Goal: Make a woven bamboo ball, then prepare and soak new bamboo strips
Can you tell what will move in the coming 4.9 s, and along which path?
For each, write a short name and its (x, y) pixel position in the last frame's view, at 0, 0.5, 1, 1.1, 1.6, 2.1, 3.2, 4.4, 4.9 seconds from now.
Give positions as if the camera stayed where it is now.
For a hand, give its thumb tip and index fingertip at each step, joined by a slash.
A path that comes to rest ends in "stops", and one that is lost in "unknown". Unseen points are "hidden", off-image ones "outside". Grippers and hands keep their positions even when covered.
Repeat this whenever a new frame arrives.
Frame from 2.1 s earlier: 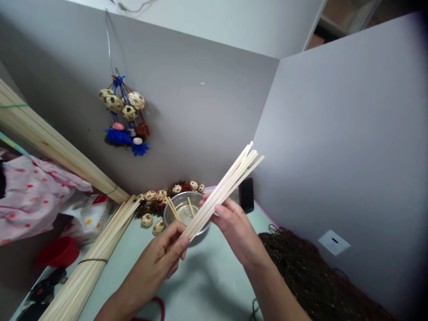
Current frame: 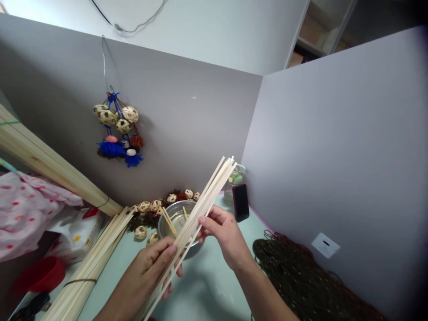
small bunch of bamboo strips: (191, 226) (187, 229) (188, 234) (187, 231) (189, 230) (188, 232) (182, 229) (185, 233) (185, 233)
left hand: (181, 245)/(182, 263) (184, 246)/(182, 254) (180, 244)/(182, 256) (179, 242)/(181, 255) (181, 246)/(183, 255) (182, 246)/(183, 259) (163, 230)/(163, 212) (166, 232)/(168, 215) (165, 233)/(168, 215)
right hand: (198, 215)/(195, 217) (197, 216)/(193, 216) (197, 217)/(191, 219) (196, 218)/(190, 221) (195, 221)/(193, 223) (195, 220)/(191, 222) (203, 210)/(199, 209) (202, 222)/(198, 220) (201, 221)/(198, 220)

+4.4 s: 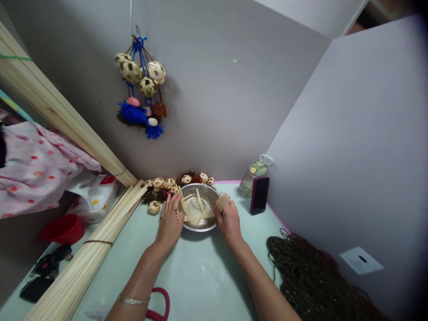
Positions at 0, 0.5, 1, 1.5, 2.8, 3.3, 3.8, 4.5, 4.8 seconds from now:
left hand: (180, 211)/(183, 196) (180, 212)/(183, 196) (179, 213)/(182, 196) (178, 213)/(181, 196) (178, 213)/(182, 196) (178, 215)/(182, 197) (182, 213)/(182, 198) (205, 223)/(200, 223) (210, 229)/(200, 223)
right hand: (218, 208)/(213, 206) (217, 207)/(213, 206) (217, 208)/(214, 207) (216, 207)/(215, 206) (217, 208)/(215, 206) (216, 207)/(215, 205) (218, 205)/(218, 206) (215, 195)/(210, 193) (203, 192)/(198, 190)

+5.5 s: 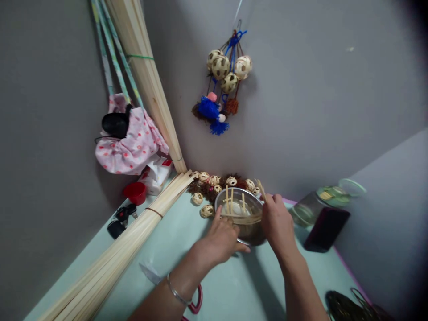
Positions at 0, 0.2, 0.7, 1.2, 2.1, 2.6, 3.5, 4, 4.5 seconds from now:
small bunch of bamboo strips: (244, 220) (248, 220) (255, 220) (354, 208) (241, 221) (243, 223) (227, 194) stops
left hand: (253, 249)/(239, 234) (245, 250)/(239, 234) (243, 247)/(245, 236) (241, 218)/(240, 221) (227, 207)/(233, 207) (232, 208)/(236, 208) (218, 181)/(217, 181) (218, 182)/(216, 180) (217, 181)/(221, 185)
right hand: (268, 205)/(261, 201) (270, 205)/(263, 200) (278, 204)/(272, 199) (345, 201)/(346, 200) (264, 204)/(260, 206) (260, 206)/(258, 209) (279, 200)/(276, 195) (276, 203)/(275, 194) (279, 199)/(277, 196)

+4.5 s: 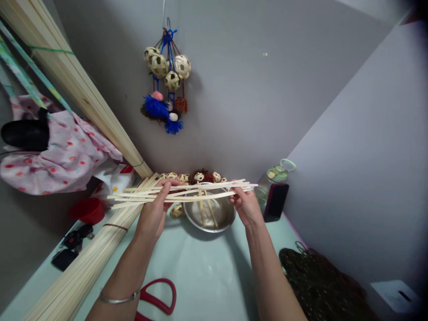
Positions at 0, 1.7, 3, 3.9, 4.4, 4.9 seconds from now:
small bunch of bamboo strips: (186, 193) (183, 206) (171, 198) (191, 213) (190, 210) (146, 187)
right hand: (233, 185)/(233, 184) (206, 215)/(200, 214) (204, 206)/(198, 200) (214, 218)/(205, 218) (214, 212)/(208, 215) (226, 197)/(221, 192)

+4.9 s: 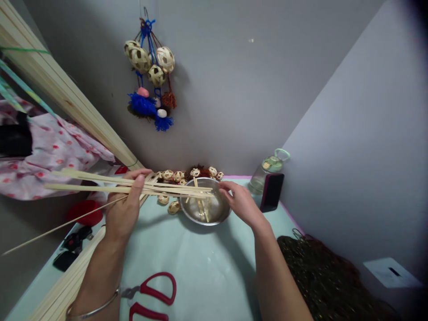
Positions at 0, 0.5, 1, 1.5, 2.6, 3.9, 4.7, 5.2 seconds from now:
small bunch of bamboo strips: (137, 185) (143, 187) (154, 187) (162, 192) (144, 208) hidden (149, 207) (157, 213)
stainless steel bowl: (205, 202) (205, 202) (205, 202) (205, 202) (205, 214) (199, 265) stops
woven ball cluster with red-brown tassels: (204, 172) (204, 172) (204, 172) (204, 172) (204, 172) (204, 176) (207, 182) (207, 182)
left hand: (142, 176)/(152, 174) (150, 176)/(158, 171) (165, 180)/(171, 179) (167, 183)/(171, 184) (152, 202)/(156, 200) unknown
right hand: (221, 190)/(216, 186) (201, 203)/(200, 182) (206, 199)/(199, 193) (209, 201)/(206, 191) (232, 211)/(226, 198) (206, 186)/(207, 170) (227, 205)/(223, 189) (225, 221)/(219, 211)

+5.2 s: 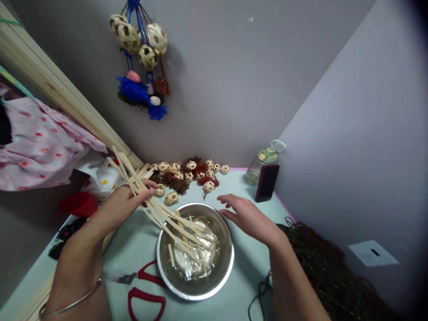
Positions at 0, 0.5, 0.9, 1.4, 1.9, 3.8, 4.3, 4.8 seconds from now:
small bunch of bamboo strips: (152, 203) (148, 192) (148, 196) (145, 196) (144, 196) hidden hidden (147, 198)
stainless steel bowl: (195, 251) (199, 246) (201, 240) stops
pile of dark brown yarn: (321, 267) (321, 267) (321, 267) (321, 267) (321, 267) (321, 267) outside hidden
left hand: (160, 188)/(159, 188) (153, 177)/(153, 179) (155, 184)/(155, 186) stops
right hand: (221, 210)/(215, 201) (219, 209)/(211, 201) (212, 196)/(209, 187) (194, 176)/(187, 169) (204, 160)/(203, 153) unknown

